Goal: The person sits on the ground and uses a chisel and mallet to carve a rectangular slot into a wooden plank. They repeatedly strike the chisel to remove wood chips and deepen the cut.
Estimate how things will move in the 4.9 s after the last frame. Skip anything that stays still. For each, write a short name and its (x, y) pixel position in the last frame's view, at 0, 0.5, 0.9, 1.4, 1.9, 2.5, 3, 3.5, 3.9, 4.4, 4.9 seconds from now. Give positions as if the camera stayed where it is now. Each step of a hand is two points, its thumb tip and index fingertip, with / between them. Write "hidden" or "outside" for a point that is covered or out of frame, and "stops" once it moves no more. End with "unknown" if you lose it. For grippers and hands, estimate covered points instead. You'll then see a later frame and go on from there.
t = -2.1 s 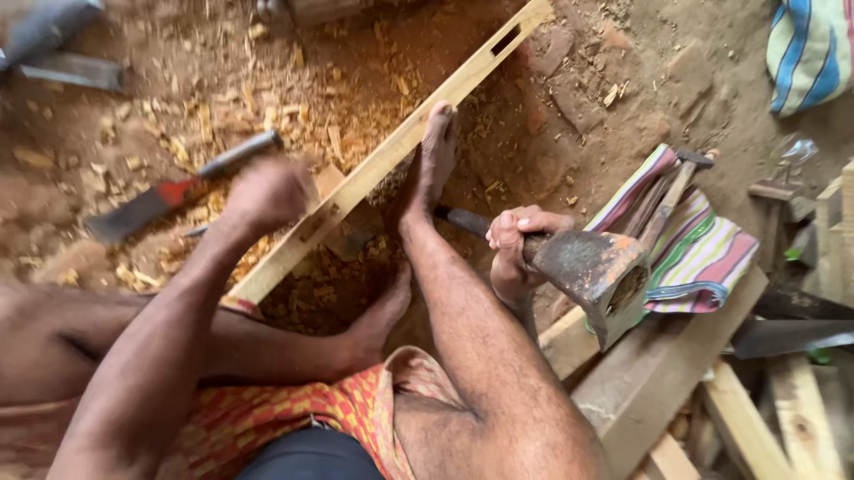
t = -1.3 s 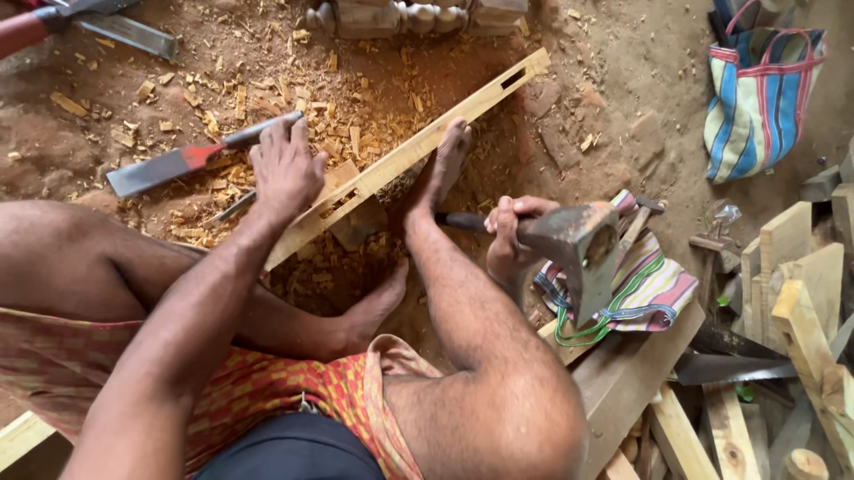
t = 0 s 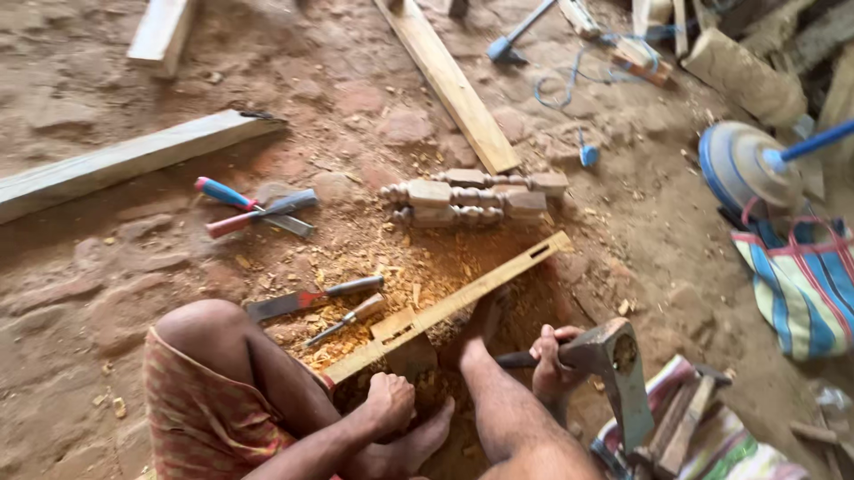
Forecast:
iron adze used as mallet: (598, 360) (575, 320) (571, 326) (571, 338) (574, 345) hidden hidden hidden hidden hidden hidden
left hand: (409, 413)/(397, 409) (393, 333)/(396, 327) (391, 335)/(391, 336) (396, 343)/(394, 337) (396, 348)/(392, 344) (427, 326)/(416, 328) (426, 318)/(414, 323) (419, 314)/(414, 321) (417, 321)/(416, 322) (408, 322)/(409, 333) (412, 321)/(415, 320)
right hand: (546, 328)/(561, 333) (525, 307)/(538, 309) (524, 309)/(534, 314) (521, 319)/(533, 318) (538, 328)/(542, 334) (473, 303)/(480, 300) (468, 301)/(473, 286) (412, 327)/(391, 297) (405, 353)/(388, 316) (408, 351)/(387, 308) (405, 349)/(383, 307)

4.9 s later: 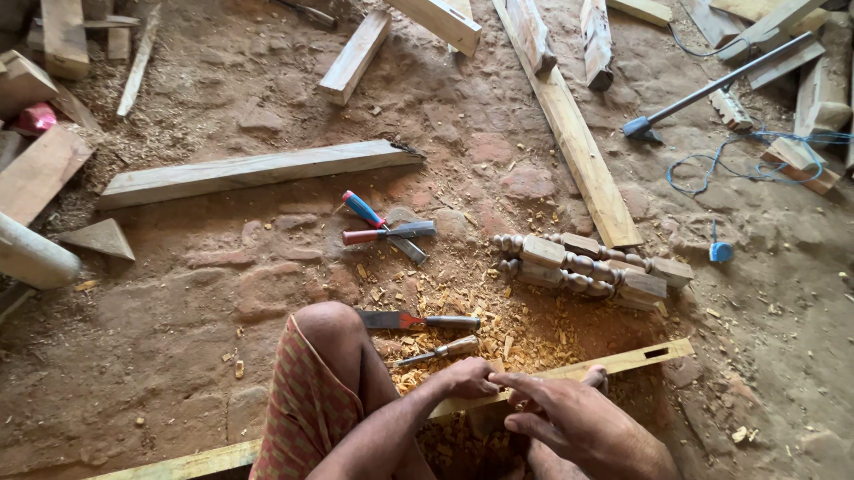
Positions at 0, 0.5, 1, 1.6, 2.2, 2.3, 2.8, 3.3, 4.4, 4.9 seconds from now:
wide chisel with red-marked blade: (416, 320) (416, 320) (416, 320) (416, 320) (416, 320) (416, 320) (416, 320) (416, 320) (432, 322) (534, 303)
left hand: (502, 390)/(504, 390) (496, 389)/(495, 393) (503, 385)/(496, 391) (511, 389)/(508, 384) (501, 386)/(495, 397) (494, 394)/(498, 397) (471, 401)/(499, 386) (501, 392)/(492, 391) (481, 331)/(491, 310) (571, 335)/(549, 327)
right hand: (513, 423)/(496, 372) (621, 389)/(765, 322) (620, 372)/(751, 306) (609, 375)/(728, 314) (591, 376)/(679, 307) (592, 373)/(675, 307) (587, 373)/(623, 316) (641, 406)/(655, 377) (598, 380)/(592, 375) (595, 380)/(594, 378)

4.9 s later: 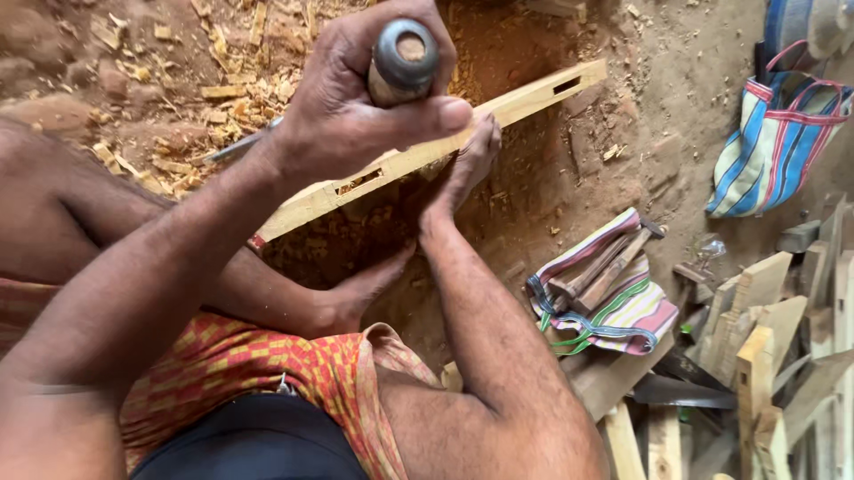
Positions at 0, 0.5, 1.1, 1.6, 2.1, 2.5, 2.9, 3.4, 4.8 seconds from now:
wide chisel with red-marked blade: (400, 67) (370, 55) (356, 39) (331, 112) (330, 121) (412, 149) (447, 188) (452, 181) (423, 115)
iron adze used as mallet: outside outside outside outside (400, 316) (517, 281) (709, 312) (708, 351) (614, 301)
left hand: (476, 104)/(436, 87) (449, 96)/(408, 101) (456, 76)/(417, 85) outside/(356, 52) (408, 0)/(404, 47) (502, 160)/(472, 149) (496, 190)/(466, 166) (485, 198)/(476, 172) (499, 153)/(443, 150)
right hand: (488, 124)/(486, 115) (491, 125)/(488, 114) (489, 129)/(489, 116) (489, 128)/(493, 117) (487, 136)/(499, 124) (438, 141)/(421, 134) (586, 231)/(666, 238) (564, 225)/(596, 207) (475, 112)/(480, 119)

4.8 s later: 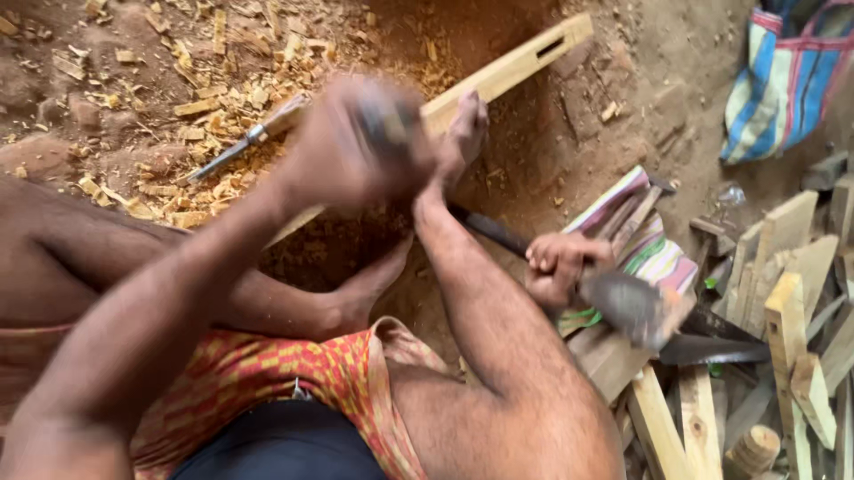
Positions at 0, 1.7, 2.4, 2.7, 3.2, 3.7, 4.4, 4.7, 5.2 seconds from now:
wide chisel with red-marked blade: (384, 127) hidden (480, 173) (454, 174) hidden hidden (405, 131) (410, 199) (356, 112)
iron adze used as mallet: (600, 291) (605, 284) (621, 228) (555, 204) (573, 196) (531, 194) (676, 233) (620, 252) (613, 260)
left hand: (473, 149)/(418, 152) (455, 74)/(458, 67) (489, 194)/(493, 178) (489, 187)/(492, 164) (486, 177)/(483, 158) (463, 174)/(476, 147) (426, 150)/(431, 156) (434, 189)/(429, 205) (400, 95)/(377, 116)
right hand: (451, 104)/(458, 108) (573, 238)/(577, 238) (547, 235)/(619, 202) (537, 218)/(564, 188) (529, 216)/(552, 180) (504, 196)/(501, 167) (538, 180)/(545, 192) (530, 203)/(535, 193) (538, 192)/(535, 174)

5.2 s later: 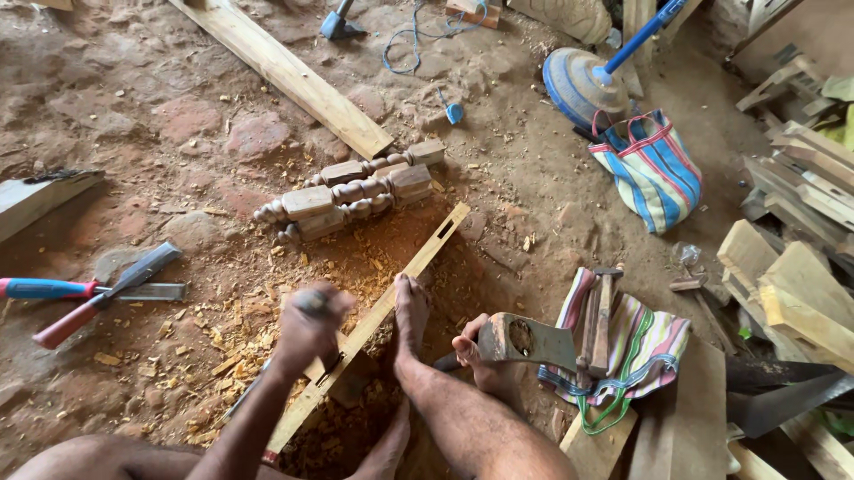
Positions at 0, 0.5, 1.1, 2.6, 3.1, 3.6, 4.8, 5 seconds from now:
wide chisel with red-marked blade: (320, 327) (291, 335) (268, 331) (374, 332) (378, 329) (385, 308) (340, 321) (340, 324)
iron adze used as mallet: (507, 341) (537, 353) (560, 352) (494, 310) (496, 296) (503, 302) (527, 350) (529, 351)
left hand: (344, 305)/(336, 324) (341, 327)/(322, 342) (298, 308)/(290, 335) (404, 325)/(396, 316) (405, 324)/(396, 320) (408, 301)/(400, 301) (384, 322)/(358, 335) (381, 323)/(358, 336)
right hand: (465, 324)/(461, 314) (406, 282)/(403, 282) (404, 279)/(405, 274) (447, 335)/(450, 311) (443, 320)/(443, 297) (454, 331)/(456, 309) (479, 346)/(500, 337) (481, 347)/(501, 337)

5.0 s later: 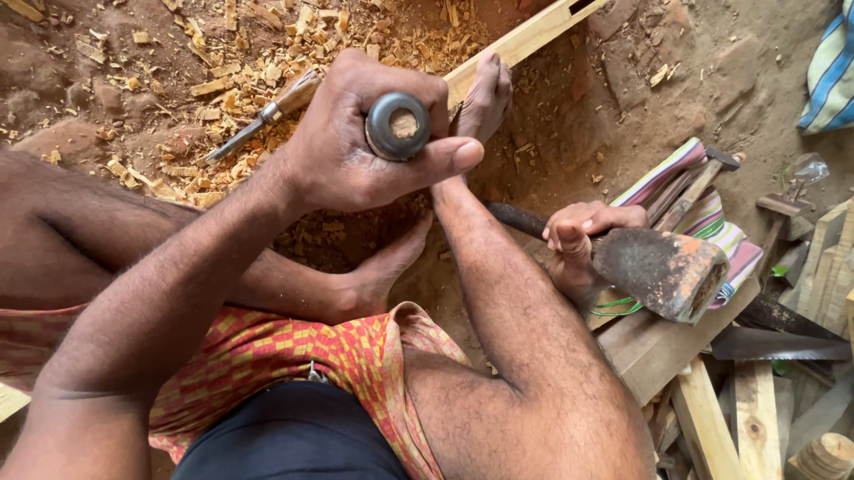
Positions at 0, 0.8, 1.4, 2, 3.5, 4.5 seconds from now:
wide chisel with red-marked blade: (396, 127) (418, 155) (430, 172) outside (417, 175) (310, 63)
iron adze used as mallet: (627, 261) (561, 197) (604, 156) (649, 242) (556, 161) (593, 221)
left hand: (466, 157)/(419, 157) (453, 185)/(452, 179) (452, 192)/(431, 179) (511, 47)/(479, 56) (439, 203)/(430, 191) outside
right hand: (566, 226)/(595, 221) (544, 199)/(562, 176) (514, 178)/(536, 151) (614, 202)/(631, 206) (512, 170)/(535, 164) (532, 169)/(550, 180)

